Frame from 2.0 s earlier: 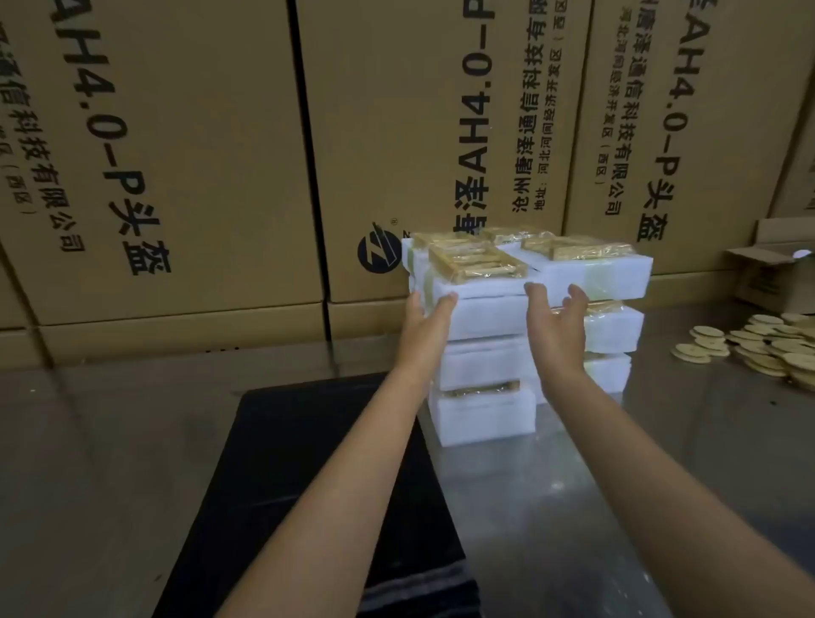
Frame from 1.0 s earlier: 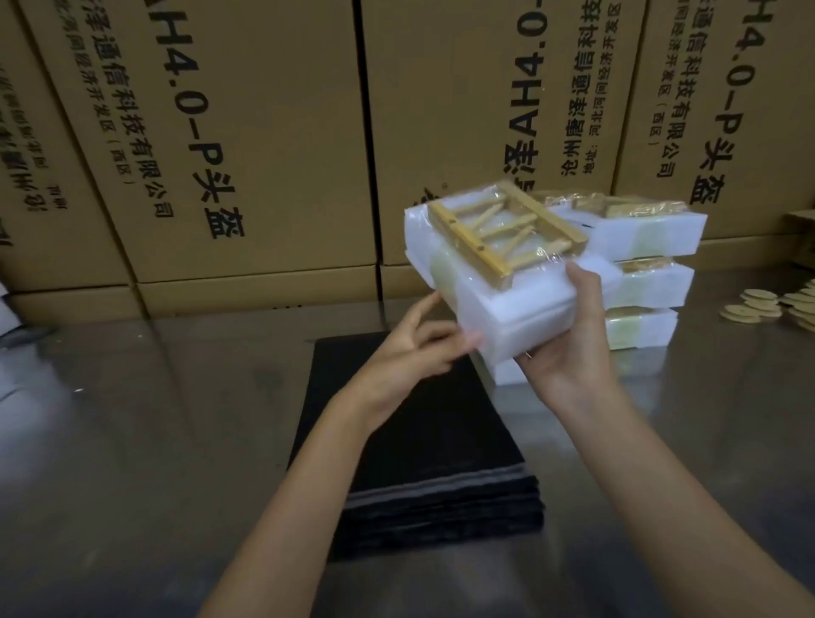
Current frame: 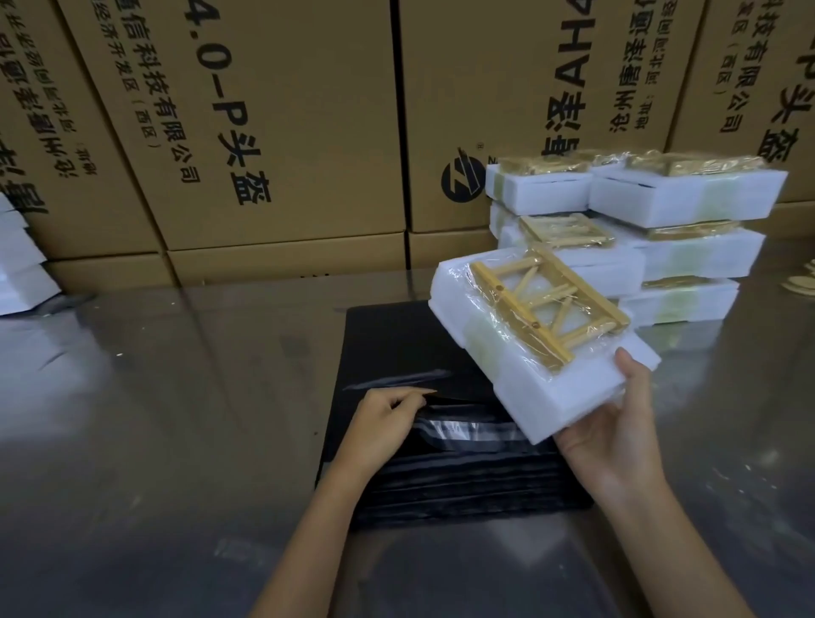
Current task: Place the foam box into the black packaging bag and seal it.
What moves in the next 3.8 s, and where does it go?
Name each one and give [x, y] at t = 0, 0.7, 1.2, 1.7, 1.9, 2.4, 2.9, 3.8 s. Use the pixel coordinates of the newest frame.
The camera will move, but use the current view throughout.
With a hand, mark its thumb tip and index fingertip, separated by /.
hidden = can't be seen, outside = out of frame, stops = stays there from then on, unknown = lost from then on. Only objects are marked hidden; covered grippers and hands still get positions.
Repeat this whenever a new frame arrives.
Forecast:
white foam box with wooden frame: [541, 334] [540, 351] [537, 368] [535, 384] [534, 378] [519, 383] [521, 395] [506, 376]
black plastic mailer bag: [420, 363] [422, 365] [413, 331] [417, 341] [409, 345] [382, 345] [418, 340] [467, 328]
left hand: [419, 396]/[446, 395] [355, 409]/[404, 416] [406, 397]/[400, 329] [409, 411]/[418, 326] [442, 419]/[454, 338] [472, 320]/[470, 285] [529, 309]/[534, 330] [433, 396]/[399, 370]

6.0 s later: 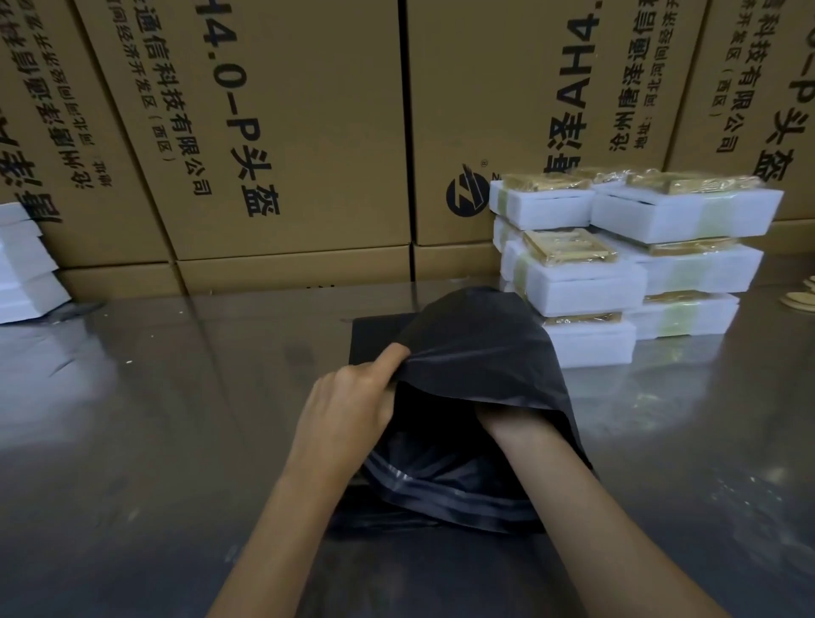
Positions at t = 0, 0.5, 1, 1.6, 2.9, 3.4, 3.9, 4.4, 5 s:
black plastic mailer bag: [474, 376] [480, 386] [452, 405] [462, 415] [453, 418] [460, 436] [457, 450] [458, 409] [472, 428]
left hand: [381, 383]/[401, 351] [380, 418]/[412, 381] [359, 477]/[378, 419] [469, 361]/[415, 311] [445, 433]/[394, 371] [441, 450]/[403, 384] [328, 538]/[380, 468] [375, 427]/[384, 422] [379, 378]/[379, 378]

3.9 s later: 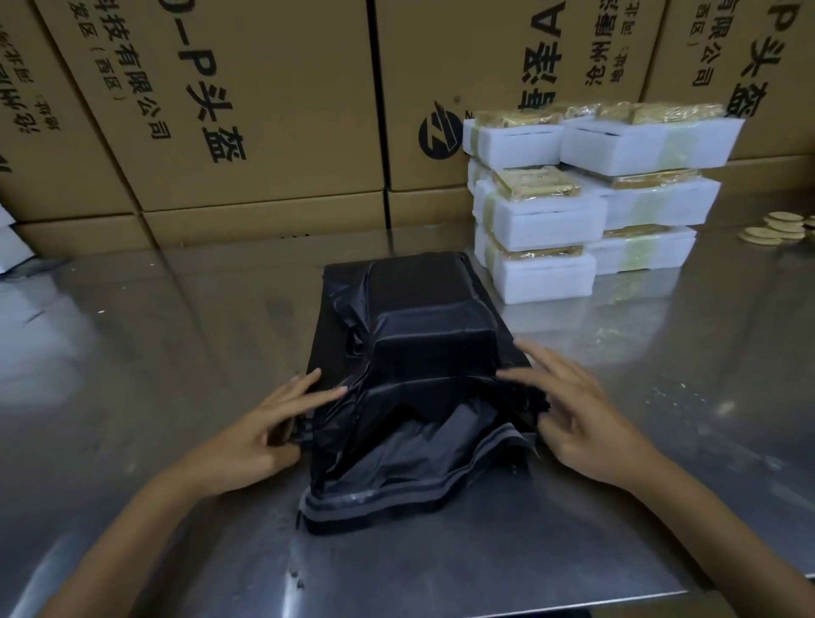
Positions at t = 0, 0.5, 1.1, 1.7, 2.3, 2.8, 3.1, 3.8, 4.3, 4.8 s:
black plastic mailer bag: [418, 370] [416, 329] [430, 347] [439, 349] [429, 351] stops
translucent adhesive liner strip: hidden hidden hidden hidden [331, 328] [334, 333] [336, 331] [335, 307] [360, 282] [377, 281]
left hand: [301, 450]/[345, 387] [336, 346]/[346, 344] [339, 302]/[341, 304] [372, 344]/[364, 360] [328, 342]/[322, 328] [337, 331]/[312, 320] [334, 329]/[309, 324] [338, 322]/[330, 337] [334, 311]/[332, 328] [364, 339]/[349, 353]
right hand: [546, 416]/[498, 375] [535, 340]/[520, 346] [528, 296]/[528, 310] [509, 302]/[515, 288] [334, 320]/[314, 326] [334, 327]/[313, 334] [334, 329]/[324, 330] [338, 302]/[337, 305] [361, 266]/[356, 270] [378, 257]/[372, 259]

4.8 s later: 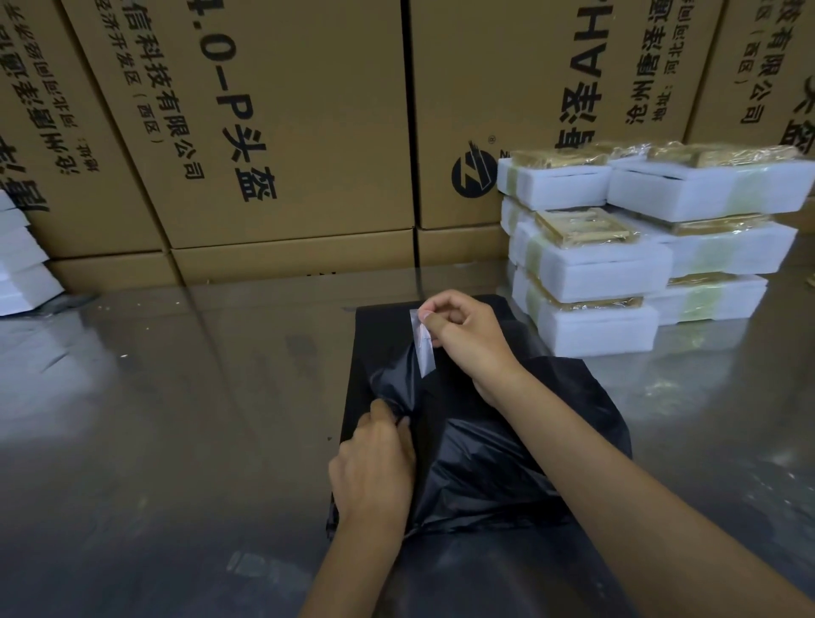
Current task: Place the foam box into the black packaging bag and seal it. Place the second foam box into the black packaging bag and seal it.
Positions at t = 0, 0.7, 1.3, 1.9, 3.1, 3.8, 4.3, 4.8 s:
black plastic mailer bag: [484, 427] [494, 416] [495, 414] [481, 415] [496, 380] [468, 260] [463, 263] [452, 263]
translucent adhesive liner strip: [423, 342] [470, 336] [593, 372] [705, 405] [721, 425] stops
left hand: [407, 406]/[391, 423] [472, 392]/[455, 354] [603, 405]/[553, 357] [602, 402]/[562, 399] [468, 358]/[434, 333] [452, 296]/[443, 257] [440, 291]/[438, 260] [599, 262]/[575, 204]
right hand: [423, 313]/[418, 316] [470, 299]/[467, 301] [587, 377]/[610, 369] [675, 395]/[713, 380] [536, 356]/[543, 330] [498, 278]/[507, 288] [506, 310]/[491, 311] [507, 312]/[488, 311]

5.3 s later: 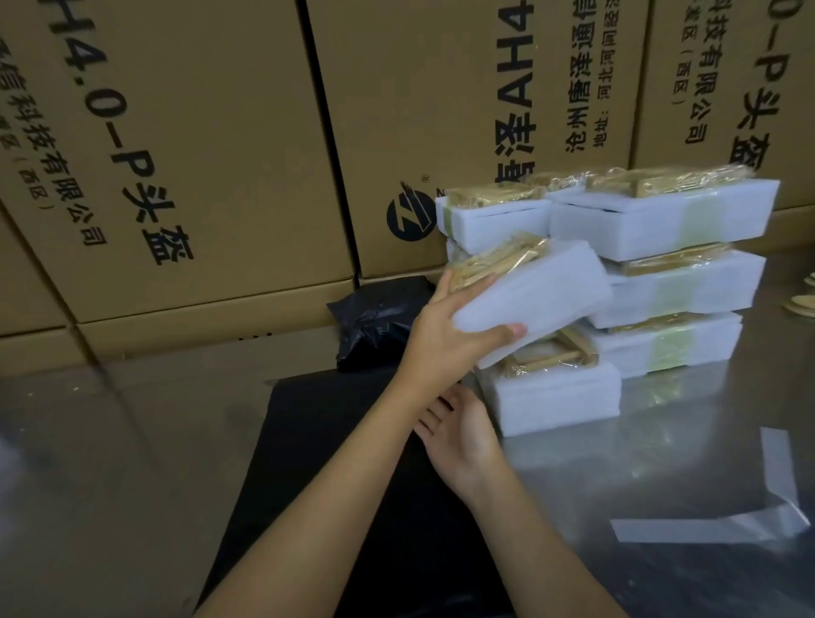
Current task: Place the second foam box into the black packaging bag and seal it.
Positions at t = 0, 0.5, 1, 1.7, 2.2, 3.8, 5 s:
white foam box with wooden frame: [525, 293] [461, 371] [475, 485] [499, 466] [503, 478] [454, 590] [455, 539]
black plastic mailer bag: [388, 497] [388, 497] [388, 497] [388, 497] [370, 467] [373, 408] [359, 451]
left hand: [518, 334]/[492, 283] [478, 479]/[441, 372] [389, 567]/[360, 466] outside/[299, 607] outside/[298, 608] [225, 577]/[227, 457] [379, 363]/[374, 363]
right hand: [442, 384]/[420, 379] [449, 508]/[408, 438] [488, 515]/[478, 466] [542, 528]/[517, 466] [533, 531]/[517, 473] [594, 565]/outside [501, 617]/[491, 522]

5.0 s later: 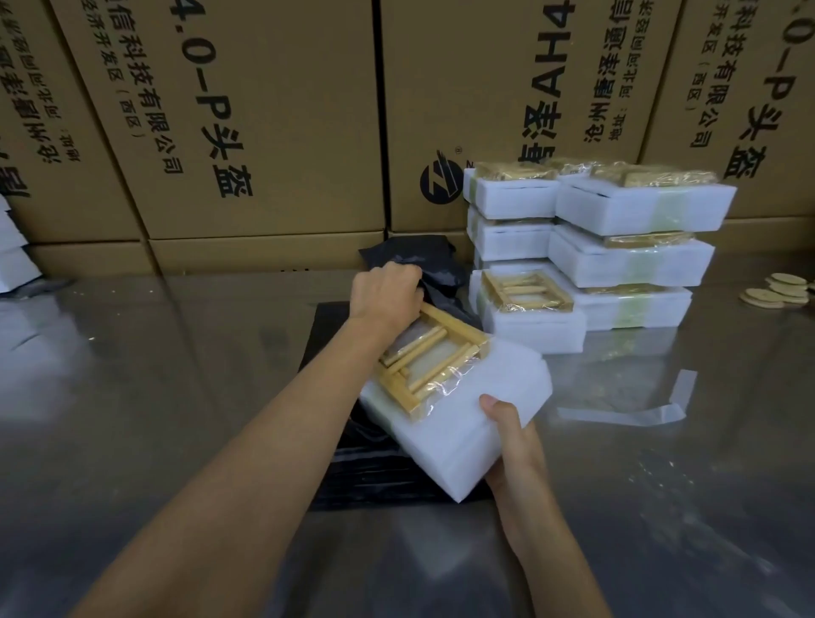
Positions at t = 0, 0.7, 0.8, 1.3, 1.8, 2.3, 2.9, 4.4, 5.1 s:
white foam box with wooden frame: [455, 389] [462, 394] [459, 395] [411, 357] [411, 365] [467, 368] [425, 378] hidden hidden
black plastic mailer bag: [376, 370] [385, 337] [379, 339] [359, 324] [387, 309] [386, 317] [395, 332] [386, 352] [378, 355]
left hand: [415, 281]/[411, 283] [351, 373]/[329, 352] [342, 393]/[334, 382] [353, 392]/[359, 398] [378, 315]/[367, 305] [458, 332]/[464, 324] [339, 391]/[334, 360] [310, 409]/[341, 360] [292, 412]/[334, 376]
right hand: [480, 402]/[479, 379] [494, 385]/[473, 394] [487, 390]/[469, 403] [409, 346]/[430, 353] [411, 370]/[421, 409] [444, 371]/[431, 404] [402, 387]/[410, 402] [354, 408]/[359, 409] [388, 426]/[384, 399]

